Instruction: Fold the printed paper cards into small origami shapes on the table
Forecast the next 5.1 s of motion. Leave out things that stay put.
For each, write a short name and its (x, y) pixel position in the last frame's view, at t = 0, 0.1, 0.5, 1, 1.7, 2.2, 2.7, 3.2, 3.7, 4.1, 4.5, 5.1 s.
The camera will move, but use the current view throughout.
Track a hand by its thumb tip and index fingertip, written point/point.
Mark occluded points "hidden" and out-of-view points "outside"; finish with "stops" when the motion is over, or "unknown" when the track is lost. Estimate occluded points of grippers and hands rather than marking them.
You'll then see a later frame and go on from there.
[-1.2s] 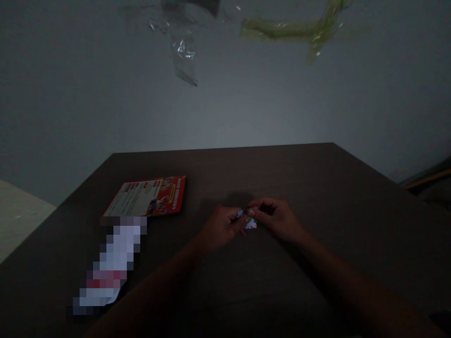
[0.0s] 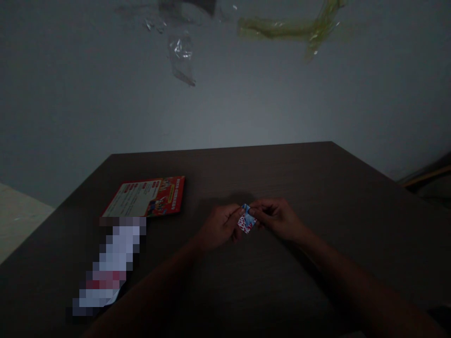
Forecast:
folded paper origami boat: (246, 220) (246, 219) (244, 219) (245, 221) (245, 221) (245, 220) (245, 218) (243, 214) (242, 209) (240, 203) (238, 199) (239, 196)
left hand: (247, 212)/(245, 226) (246, 211)/(245, 224) (242, 207)/(243, 213) (244, 211)/(244, 212) (243, 209)/(244, 213) (242, 207)/(242, 211) (239, 205)/(240, 208) (234, 202)/(234, 205) (227, 196)/(228, 199) (221, 194)/(222, 195) (215, 193)/(218, 193) (214, 192)/(216, 196)
right hand: (249, 212)/(247, 216) (249, 211)/(246, 214) (249, 212)/(246, 214) (248, 212)/(247, 217) (248, 210)/(246, 216) (249, 209)/(248, 214) (251, 207)/(249, 210) (254, 204)/(252, 206) (257, 201)/(256, 202) (259, 198)/(259, 200) (261, 196)/(261, 198) (262, 192)/(263, 198)

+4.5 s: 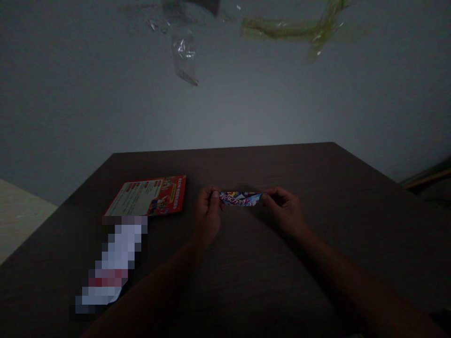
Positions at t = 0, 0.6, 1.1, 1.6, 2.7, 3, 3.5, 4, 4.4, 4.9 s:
folded paper origami boat: (240, 199) (241, 197) (242, 202) (241, 206) (241, 207) (243, 206) (244, 204) (244, 208) stops
left hand: (217, 192)/(220, 193) (216, 192)/(218, 196) (222, 200)/(221, 203) (222, 204)/(221, 204) (229, 213)/(230, 210) (232, 210)/(235, 206) (237, 207)/(236, 205) (233, 205)/(230, 209) (230, 207)/(226, 209) (234, 213)/(239, 210)
right hand: (263, 196)/(263, 198) (264, 192)/(265, 198) (260, 197)/(262, 204) (259, 201)/(259, 205) (258, 206)/(251, 202) (257, 208)/(251, 207) (258, 202)/(254, 204) (257, 203)/(254, 206) (254, 203)/(253, 204) (252, 209)/(248, 206)

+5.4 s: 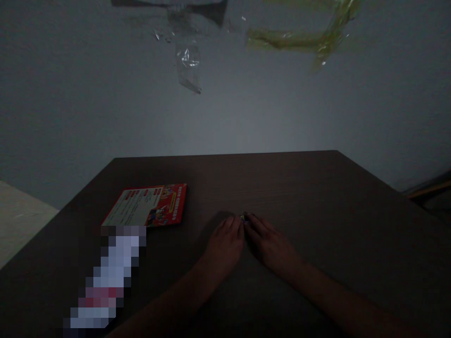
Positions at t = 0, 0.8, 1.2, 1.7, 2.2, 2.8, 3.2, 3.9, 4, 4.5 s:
left hand: (239, 234)/(243, 224) (241, 236)/(245, 223) (241, 235)/(243, 225) (240, 236)/(240, 224) (236, 231)/(238, 220) (240, 223)/(239, 221) (244, 228)/(243, 227) (253, 231)/(250, 233) stops
right hand: (253, 238)/(242, 223) (250, 237)/(240, 224) (249, 236)/(242, 227) (253, 235)/(244, 224) (253, 231)/(248, 214) (255, 225)/(249, 220) (252, 230)/(251, 227) (253, 224)/(253, 236) stops

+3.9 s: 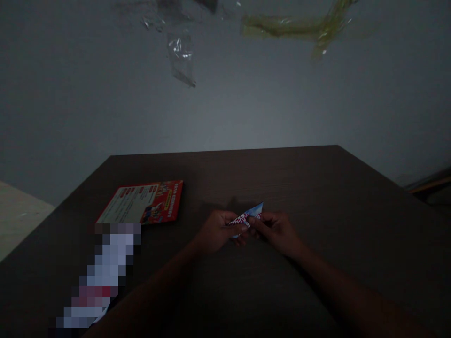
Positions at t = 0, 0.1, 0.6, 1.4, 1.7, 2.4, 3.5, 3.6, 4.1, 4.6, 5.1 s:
folded paper origami boat: (245, 220) (244, 221) (245, 220) (245, 216) (246, 214) (249, 216) (247, 231) (247, 232) (252, 228) (241, 215) (248, 220)
left hand: (250, 228)/(247, 230) (250, 227)/(245, 229) (250, 228)/(245, 231) (247, 224)/(242, 227) (242, 222)/(242, 221) (244, 220)/(245, 212) (244, 222)/(245, 228) (245, 221)/(246, 225) (248, 223)/(252, 222) (237, 208)/(241, 200) (241, 214)/(248, 209)
right hand: (249, 220)/(250, 233) (249, 222)/(252, 235) (250, 221)/(251, 234) (252, 216)/(253, 230) (255, 213)/(253, 217) (254, 216)/(252, 203) (251, 225)/(246, 202) (250, 224)/(246, 202) (252, 222)/(253, 206) (254, 221)/(253, 215) (254, 225)/(246, 214)

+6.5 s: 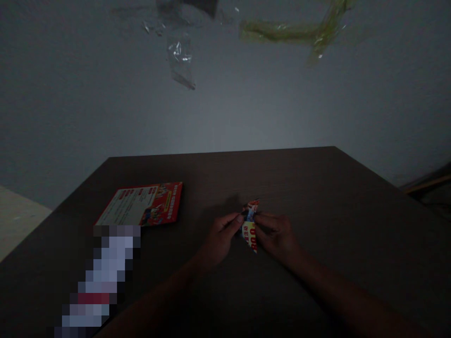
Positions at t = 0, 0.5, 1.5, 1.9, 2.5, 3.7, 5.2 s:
folded paper origami boat: (249, 224) (249, 225) (235, 211) (234, 210) (225, 203) (218, 195) (218, 195)
left hand: (244, 218)/(249, 225) (243, 218)/(247, 224) (226, 205)/(232, 206) (227, 206)/(233, 206) (218, 203)/(223, 201) (208, 206)/(209, 203) (169, 214)/(167, 219)
right hand: (250, 226)/(248, 233) (254, 226)/(248, 230) (248, 228)/(244, 222) (238, 241)/(236, 231) (230, 231)/(227, 227) (219, 221)/(219, 217) (223, 232)/(223, 232)

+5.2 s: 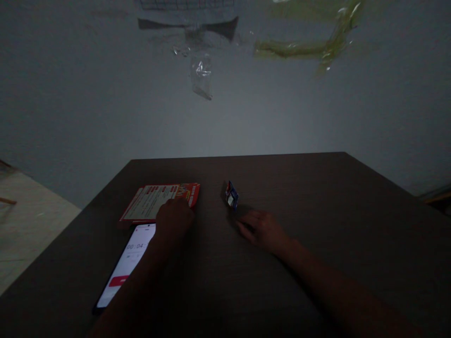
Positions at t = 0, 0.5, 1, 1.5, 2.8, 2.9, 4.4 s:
red and blue printed paper card: (159, 199) (161, 199) (203, 200) (238, 233) (262, 224) (261, 224) (261, 228)
left hand: (189, 209)/(187, 214) (196, 205)/(190, 212) (224, 214)/(223, 222) (276, 264)/(278, 270) (252, 224)/(251, 230) (251, 223)/(251, 230) (247, 219)/(247, 227)
right hand: (239, 226)/(238, 227) (243, 224)/(241, 224) (244, 219)/(244, 226) (257, 215)/(238, 234) (259, 214)/(260, 211) (259, 214)/(260, 211) (256, 221)/(260, 211)

